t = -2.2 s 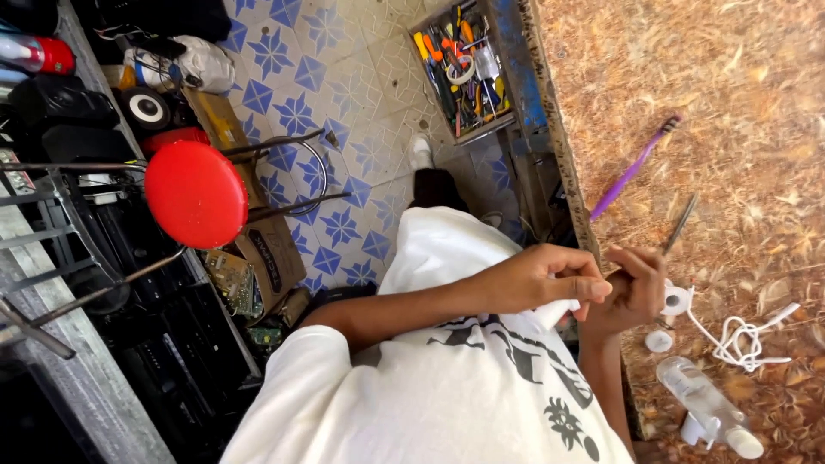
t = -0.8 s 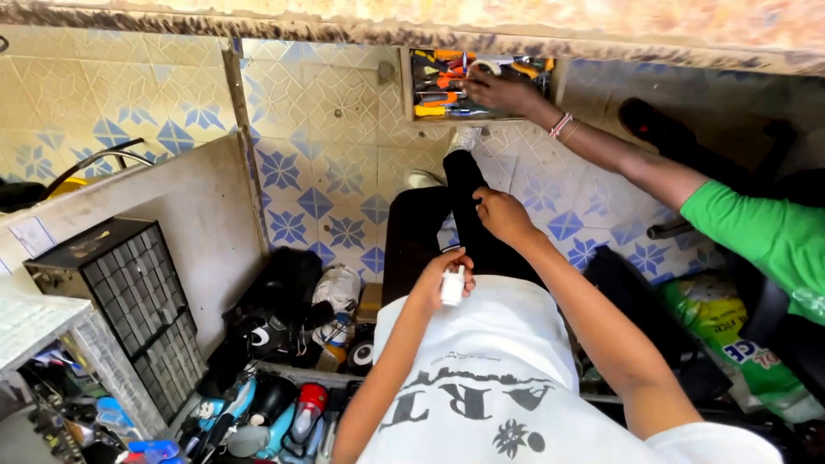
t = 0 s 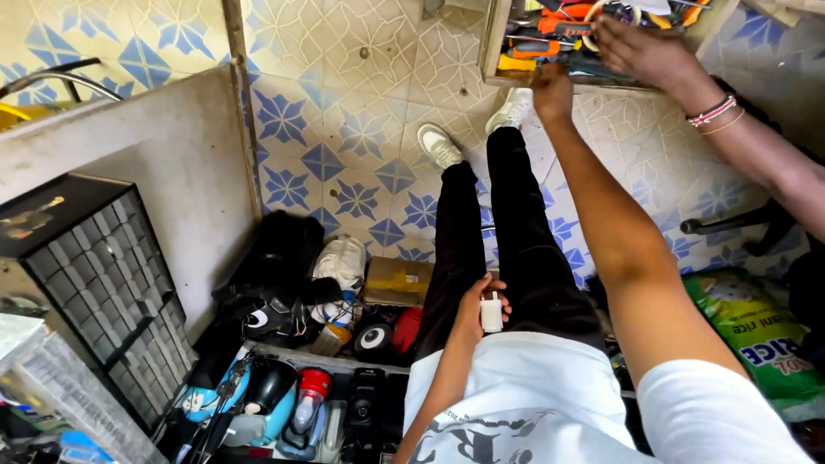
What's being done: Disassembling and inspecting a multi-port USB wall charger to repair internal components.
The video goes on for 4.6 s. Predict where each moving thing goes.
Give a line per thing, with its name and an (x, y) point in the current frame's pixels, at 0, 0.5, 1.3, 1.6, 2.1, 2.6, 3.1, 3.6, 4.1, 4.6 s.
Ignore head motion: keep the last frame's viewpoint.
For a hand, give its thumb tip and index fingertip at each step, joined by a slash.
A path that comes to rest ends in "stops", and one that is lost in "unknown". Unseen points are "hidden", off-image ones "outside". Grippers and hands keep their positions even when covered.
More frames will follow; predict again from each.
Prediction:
white multi-port USB wall charger: (491, 313) (481, 318) (469, 315) (470, 315) (468, 317) (474, 321) (491, 322) (535, 315) hidden hidden
dark green-handled pliers: (593, 66) (593, 66) (604, 62) (612, 68) (622, 47) (634, 61) (634, 61) (634, 61) (634, 61) hidden
left hand: (491, 274)/(504, 287) (482, 279)/(495, 292) (471, 278)/(483, 290) (472, 277)/(483, 290) (471, 279)/(483, 291) (478, 283)/(489, 296) (495, 284)/(505, 296) (539, 281)/(546, 295) outside outside
right hand: (544, 74)/(542, 75) (558, 68)/(573, 42) (595, 98)/(598, 63) (585, 77)/(589, 68) (628, 67)/(615, 65) (588, 106)/(617, 70) (595, 90)/(599, 63) (653, 132)/(652, 131) outside outside

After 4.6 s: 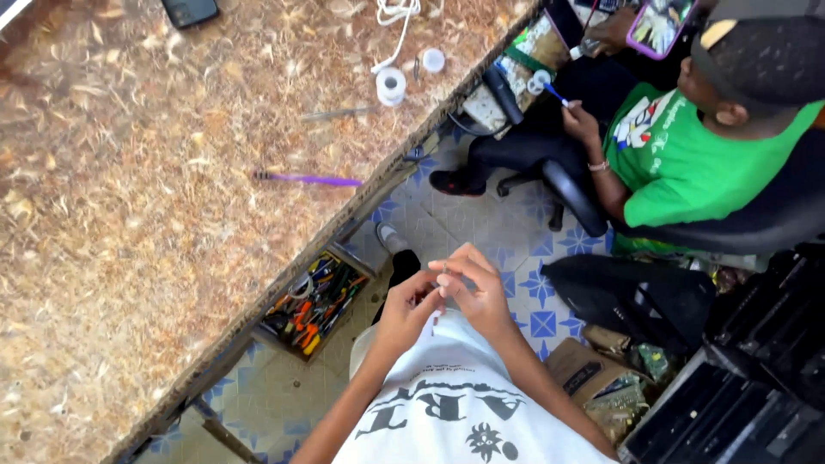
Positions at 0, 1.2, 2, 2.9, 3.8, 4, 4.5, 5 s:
white multi-port USB wall charger: hidden (453, 60) (453, 66) (444, 81) (457, 87) (465, 81) (476, 57) (484, 58)
clear-handled flat screwdriver: hidden (490, 99) (471, 91) (489, 103) (529, 101) (529, 102) (535, 101) (538, 104)
left hand: (447, 289)/(453, 283) outside/(445, 33) (421, 3)/(456, 55) (410, 22)/(438, 60) (412, 36)/(447, 52) (416, 30)/(456, 42) (468, 14)/(470, 36) (473, 11)/(479, 37)
right hand: (438, 275)/(430, 265) (513, 123)/(486, 70) (512, 120)/(482, 80) (490, 116)/(462, 89) (528, 118)/(504, 79) (528, 116)/(500, 82) (525, 116)/(505, 71) (534, 115)/(507, 81)

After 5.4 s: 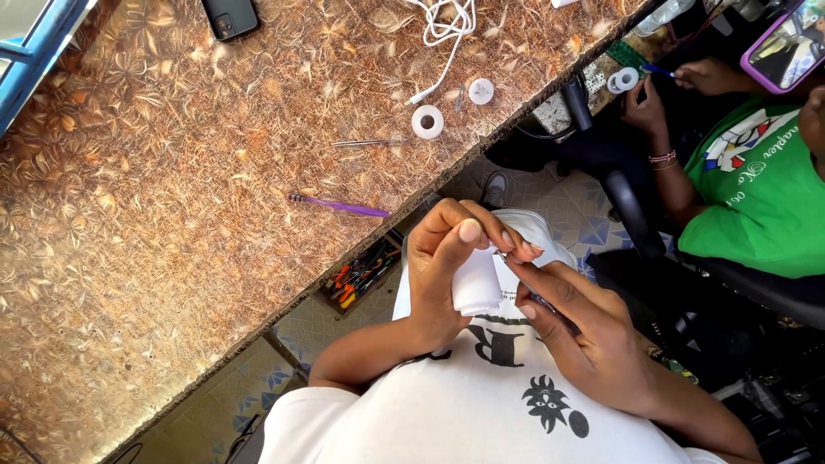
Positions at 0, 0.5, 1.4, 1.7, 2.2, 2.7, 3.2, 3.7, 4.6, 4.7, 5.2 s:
white multi-port USB wall charger: (477, 281) (484, 278) (463, 237) (490, 223) (562, 261) (559, 279) (516, 272) (462, 276) (475, 283) (475, 281) (482, 277)
clear-handled flat screwdriver: (541, 300) (532, 283) (518, 255) (563, 276) (624, 264) (623, 286) (574, 267) (533, 296) (538, 313) (538, 312) (521, 284)
left hand: (475, 227)/(479, 249) (481, 226)/(477, 250) (438, 178)/(475, 200) (446, 185)/(493, 190) (513, 259)/(551, 217) (539, 306)/(563, 251) (490, 300)/(513, 218) (427, 217)/(476, 240) (456, 230)/(484, 245) (458, 229)/(485, 243) (468, 222)/(491, 242)
right hand: (531, 311)/(512, 259) (531, 297)/(512, 257) (522, 275)/(510, 232) (529, 274)/(538, 222) (548, 282)/(575, 234) (546, 311)/(578, 253) (527, 301)/(536, 265) (516, 310)/(516, 246) (525, 312)/(511, 269) (525, 312)/(513, 267) (522, 304)/(511, 259)

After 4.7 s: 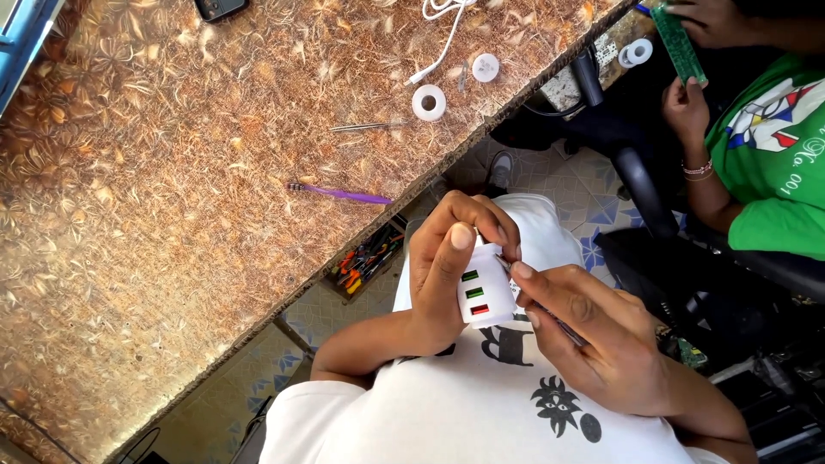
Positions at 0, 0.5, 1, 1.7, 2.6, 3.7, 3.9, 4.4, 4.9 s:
white multi-port USB wall charger: (485, 286) (492, 280) (496, 270) (503, 262) (504, 252) (526, 234) (496, 215) (464, 207) (471, 200)
clear-handled flat screwdriver: (552, 314) (536, 279) (564, 276) (535, 236) (582, 270) (737, 261) (758, 230) (577, 157) (521, 37)
left hand: (465, 231)/(494, 244) (476, 222)/(500, 241) (481, 216)/(501, 231) (491, 210)/(503, 226) (490, 202)/(507, 220) (532, 182)/(533, 192) (494, 168)/(501, 170) (455, 174)/(466, 169) (467, 195)/(471, 154)
right hand: (538, 313)/(525, 268) (534, 303)/(522, 257) (535, 295)/(520, 252) (538, 285)/(522, 242) (534, 266)/(508, 243) (549, 255)/(541, 208) (571, 238)/(568, 191) (529, 158)/(545, 122) (514, 58)/(505, 35)

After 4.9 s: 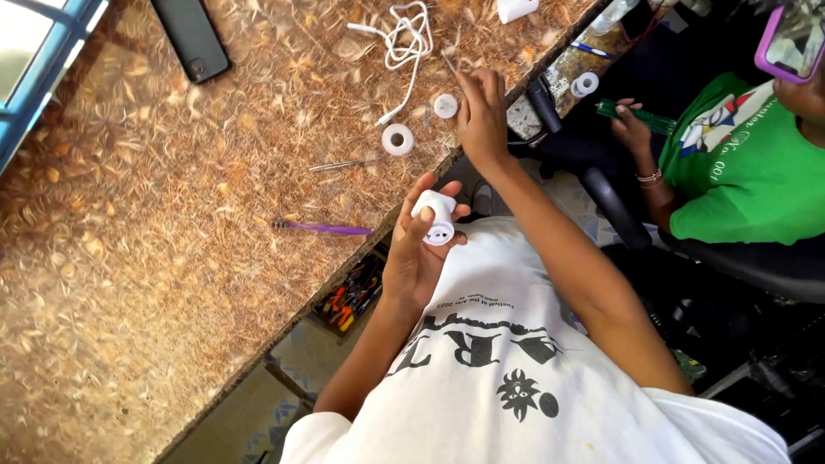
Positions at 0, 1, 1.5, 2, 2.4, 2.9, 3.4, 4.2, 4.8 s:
white multi-port USB wall charger: (434, 218) (385, 248) (413, 249) (411, 259) (442, 247) (454, 262) (448, 263) (453, 259) (459, 252)
small thin metal blade: hidden hidden hidden (461, 223) (475, 227) (482, 233) (481, 242) (473, 238) hidden
left hand: (428, 212)/(433, 177) (346, 247)/(383, 209) (371, 256)/(420, 204) (368, 297)/(414, 203) (420, 260)/(429, 191) (467, 302)/(456, 209) (453, 303)/(444, 203) (472, 306)/(455, 212) (481, 284)/(461, 212)
right hand: (468, 94)/(457, 75) (447, 178)/(432, 161) (437, 176)/(439, 174) (465, 221)/(469, 196) (494, 224)/(505, 213) (506, 239)/(497, 240) (490, 251)/(496, 243) (483, 252)/(486, 238) (480, 241)/(474, 231)

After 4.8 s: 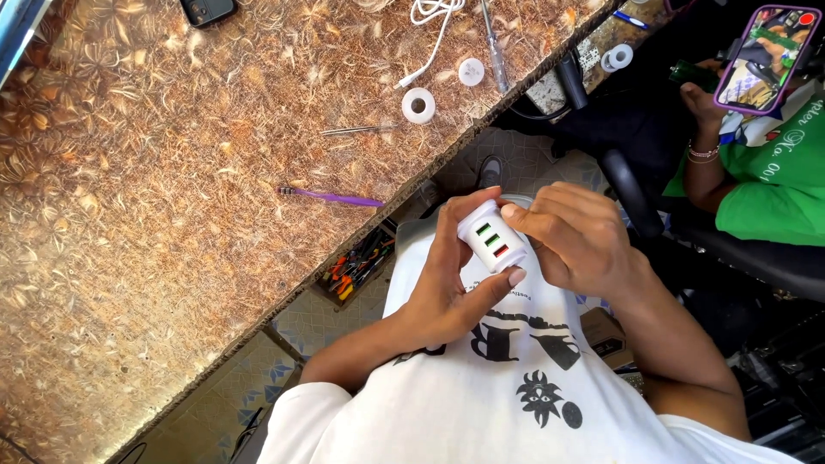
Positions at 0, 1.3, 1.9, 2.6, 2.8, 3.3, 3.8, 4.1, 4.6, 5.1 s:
white multi-port USB wall charger: (492, 237) (457, 233) (470, 249) (466, 225) (467, 226) (470, 217) (477, 192) (474, 210) (470, 218) (472, 221)
small thin metal blade: hidden (521, 203) (507, 218) (485, 193) (486, 193) (496, 187) (496, 192) stops
left hand: (516, 274)/(496, 192) (455, 284)/(462, 179) (491, 312)/(462, 197) (503, 265)/(458, 180) (507, 267)/(462, 182) (496, 263)/(466, 170) (472, 224)/(461, 134) (473, 205)/(460, 132) (447, 201)/(483, 165) (447, 207)/(478, 184)
right hand: (513, 225)/(507, 213) (544, 226)/(534, 195) (515, 233)/(510, 216) (495, 215)/(483, 190) (503, 201)/(487, 192) (511, 195)/(497, 188) (510, 176)/(503, 155) (517, 187)/(495, 166) (513, 207)/(501, 196) (509, 220)/(508, 196)

